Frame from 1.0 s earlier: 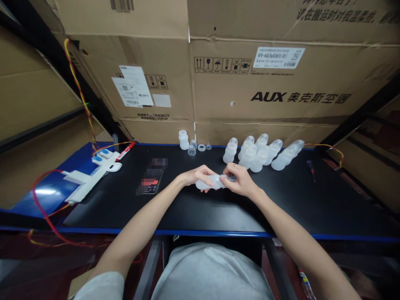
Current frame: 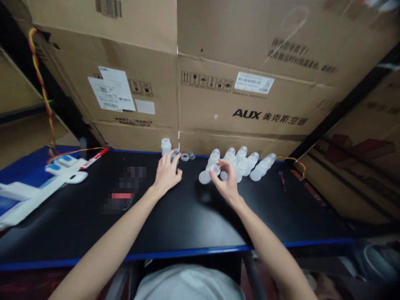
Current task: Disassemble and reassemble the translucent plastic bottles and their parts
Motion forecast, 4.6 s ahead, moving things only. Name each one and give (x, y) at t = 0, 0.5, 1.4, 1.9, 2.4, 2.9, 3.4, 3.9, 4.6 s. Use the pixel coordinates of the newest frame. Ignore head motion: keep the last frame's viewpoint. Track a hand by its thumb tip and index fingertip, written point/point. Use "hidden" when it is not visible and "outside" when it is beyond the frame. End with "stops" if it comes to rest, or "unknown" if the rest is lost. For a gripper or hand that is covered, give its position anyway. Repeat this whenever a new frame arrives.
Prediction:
translucent plastic bottle: (208, 175) (201, 184) (208, 180) (214, 181) (206, 185) (206, 178) (220, 172) (225, 170) (225, 170)
clear dome cap: (175, 156) (178, 166) (189, 163) (195, 169) (200, 165) (208, 167) (224, 164) stops
translucent screw ring: (185, 157) (185, 157) (185, 157) (185, 157) (185, 157) hidden hidden hidden (200, 177)
small clear nipple tip: (192, 156) (192, 156) (192, 156) (192, 156) (192, 156) (192, 156) (192, 156) (196, 162) (201, 172)
left hand: (181, 171)/(184, 156) (181, 167)/(180, 161) (192, 168)/(191, 160) (195, 171)/(195, 164) (194, 167)/(195, 162) (195, 168)/(194, 157) (199, 166)/(198, 160) (193, 166)/(197, 162) (202, 170)/(202, 169)
right hand: (213, 171)/(220, 162) (199, 186)/(202, 172) (201, 182)/(202, 171) (202, 182)/(203, 171) (198, 184)/(198, 184) (201, 183)/(209, 182) (215, 178)/(224, 184) (213, 182)/(221, 189) (200, 182)/(205, 177)

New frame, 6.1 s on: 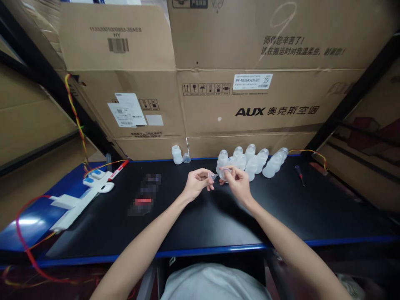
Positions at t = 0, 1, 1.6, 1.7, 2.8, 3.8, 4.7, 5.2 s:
translucent plastic bottle: (177, 155) (177, 155) (177, 155) (177, 155) (177, 153) (206, 180) (200, 192) (192, 189)
translucent screw ring: (223, 173) (214, 179) (212, 183) (212, 184) (212, 179) (217, 176) (213, 183) (208, 178)
small clear nipple tip: (212, 178) (211, 174) (211, 180) (210, 181) (208, 177) (220, 175) (217, 180) (214, 174)
left hand: (216, 179)/(214, 176) (217, 180)/(212, 172) (220, 185)/(211, 182) (220, 183)/(209, 184) (187, 162)/(182, 150) (213, 188)/(210, 174) (211, 189)/(216, 186) (204, 184)/(213, 182)
right hand: (224, 170)/(234, 182) (213, 185)/(216, 174) (210, 192)/(212, 179) (209, 194)/(211, 179) (209, 185)/(211, 177) (215, 180)/(216, 171) (213, 180)/(214, 178) (215, 183)/(214, 165)

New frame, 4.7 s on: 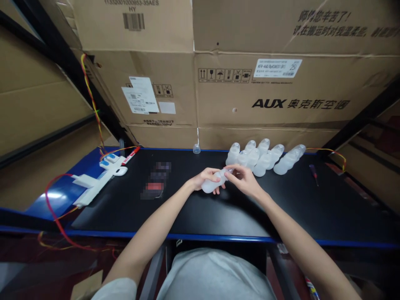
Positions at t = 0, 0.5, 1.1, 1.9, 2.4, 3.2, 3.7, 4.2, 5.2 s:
translucent plastic bottle: (212, 182) (206, 178) (222, 176) (221, 182) (220, 178) (225, 169) (227, 171) (225, 177) (221, 162)
clear dome cap: (196, 148) (196, 148) (196, 148) (198, 150) (199, 157) (206, 158) (211, 162) (211, 161) (221, 152)
translucent screw ring: (224, 174) (221, 169) (233, 174) (224, 172) (216, 170) (216, 162) (216, 165) (216, 167) (221, 157)
small clear nipple tip: (227, 172) (226, 166) (226, 167) (225, 167) (214, 164) (212, 159) hidden hidden hidden
left hand: (221, 180)/(226, 177) (215, 175)/(223, 173) (230, 183)/(230, 170) (204, 157)/(202, 148) (204, 156)/(202, 152) (204, 151)/(204, 153) (215, 159)/(213, 157) (214, 161)/(216, 155) (220, 169)/(215, 155)
right hand: (224, 171)/(224, 170) (226, 175)/(226, 157) (228, 168)/(235, 173) (221, 176)/(222, 162) (215, 184)/(216, 172) (221, 174)/(224, 164) (221, 175)/(224, 163) (223, 170)/(217, 174) (219, 180)/(217, 183)

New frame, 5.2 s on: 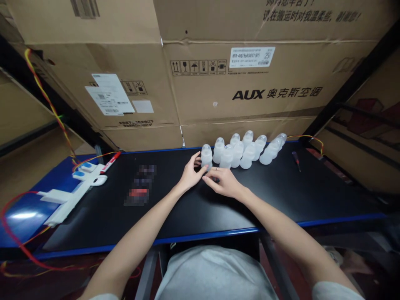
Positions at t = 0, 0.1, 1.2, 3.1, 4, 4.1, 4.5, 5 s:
clear dome cap: (206, 150) (214, 152) (214, 152) (214, 152) (214, 152) (214, 152) (214, 152) (208, 162)
translucent screw ring: (206, 154) (214, 156) (214, 156) (214, 156) (214, 156) (214, 156) (214, 156) (211, 163)
left hand: (207, 167)/(202, 153) (208, 171)/(203, 155) (211, 180)/(213, 177) (212, 186)/(218, 182) (208, 181)/(211, 182) (207, 180)/(211, 181) (205, 177)/(207, 181) (209, 173)/(205, 158)

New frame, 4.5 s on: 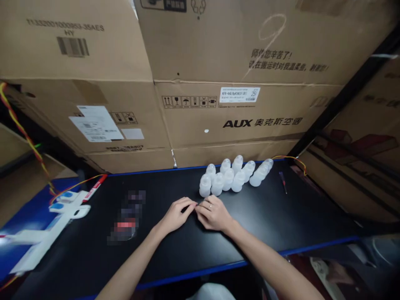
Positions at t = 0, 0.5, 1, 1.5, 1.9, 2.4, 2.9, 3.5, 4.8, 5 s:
translucent plastic bottle: (205, 187) (202, 191) (194, 205) (184, 221) (186, 219) (191, 218) (182, 196) (169, 190) (176, 189) (169, 187)
clear dome cap: (206, 179) (199, 191) (199, 203) (197, 211) (200, 207) (206, 205) (191, 201) (177, 189) (175, 169) (175, 169)
translucent screw ring: (206, 182) (202, 191) (197, 201) (192, 214) (195, 210) (200, 205) (185, 191) (164, 181) (174, 182) (167, 181)
small clear nipple tip: hidden hidden hidden hidden hidden hidden (188, 186) (166, 175) (190, 164) (187, 166)
left hand: (195, 205)/(198, 207) (200, 200)/(196, 183) (201, 208)/(199, 203) (194, 226)/(196, 221) (194, 211)/(199, 219) (201, 214)/(202, 211) (187, 195)/(186, 190) (172, 180)/(170, 181) (181, 188)/(178, 183) (177, 183)/(169, 182)
right hand: (198, 211)/(195, 209) (198, 198)/(198, 186) (192, 208)/(194, 198) (194, 213)/(193, 206) (201, 211)/(194, 204) (211, 200)/(205, 194) (197, 201)/(195, 195) (183, 191)/(182, 185) (190, 161)/(188, 165) (188, 163)/(186, 164)

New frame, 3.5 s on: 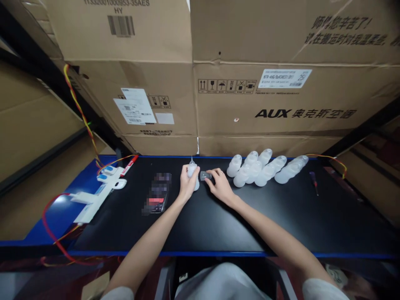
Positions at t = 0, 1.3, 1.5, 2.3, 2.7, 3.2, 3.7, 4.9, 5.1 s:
translucent plastic bottle: (193, 177) (200, 176) (194, 173) (193, 171) (192, 171) (184, 164) (186, 164) (186, 158) (186, 158)
clear dome cap: (204, 176) (214, 155) (214, 155) (214, 155) (214, 155) (214, 155) (214, 155) (213, 158) (212, 160)
translucent screw ring: (192, 167) (204, 167) (197, 165) (197, 165) (203, 157) (202, 170) (198, 162) stops
small clear nipple tip: (192, 162) (217, 154) (213, 156) hidden hidden hidden hidden (205, 162) (205, 162)
left hand: (198, 168)/(194, 168) (206, 176)/(203, 171) (202, 170)/(195, 169) (200, 170)/(195, 160) (199, 170)/(193, 164) (190, 165)/(180, 156) (190, 170)/(180, 156) (199, 175)/(200, 171) (197, 173)/(198, 169)
right hand: (207, 179)/(205, 173) (218, 151)/(214, 155) (215, 152)/(212, 153) (204, 165)/(203, 161) (202, 164)/(202, 161) (200, 175)/(200, 173) (198, 181)/(199, 178) (210, 167)/(211, 155) (209, 168)/(211, 154)

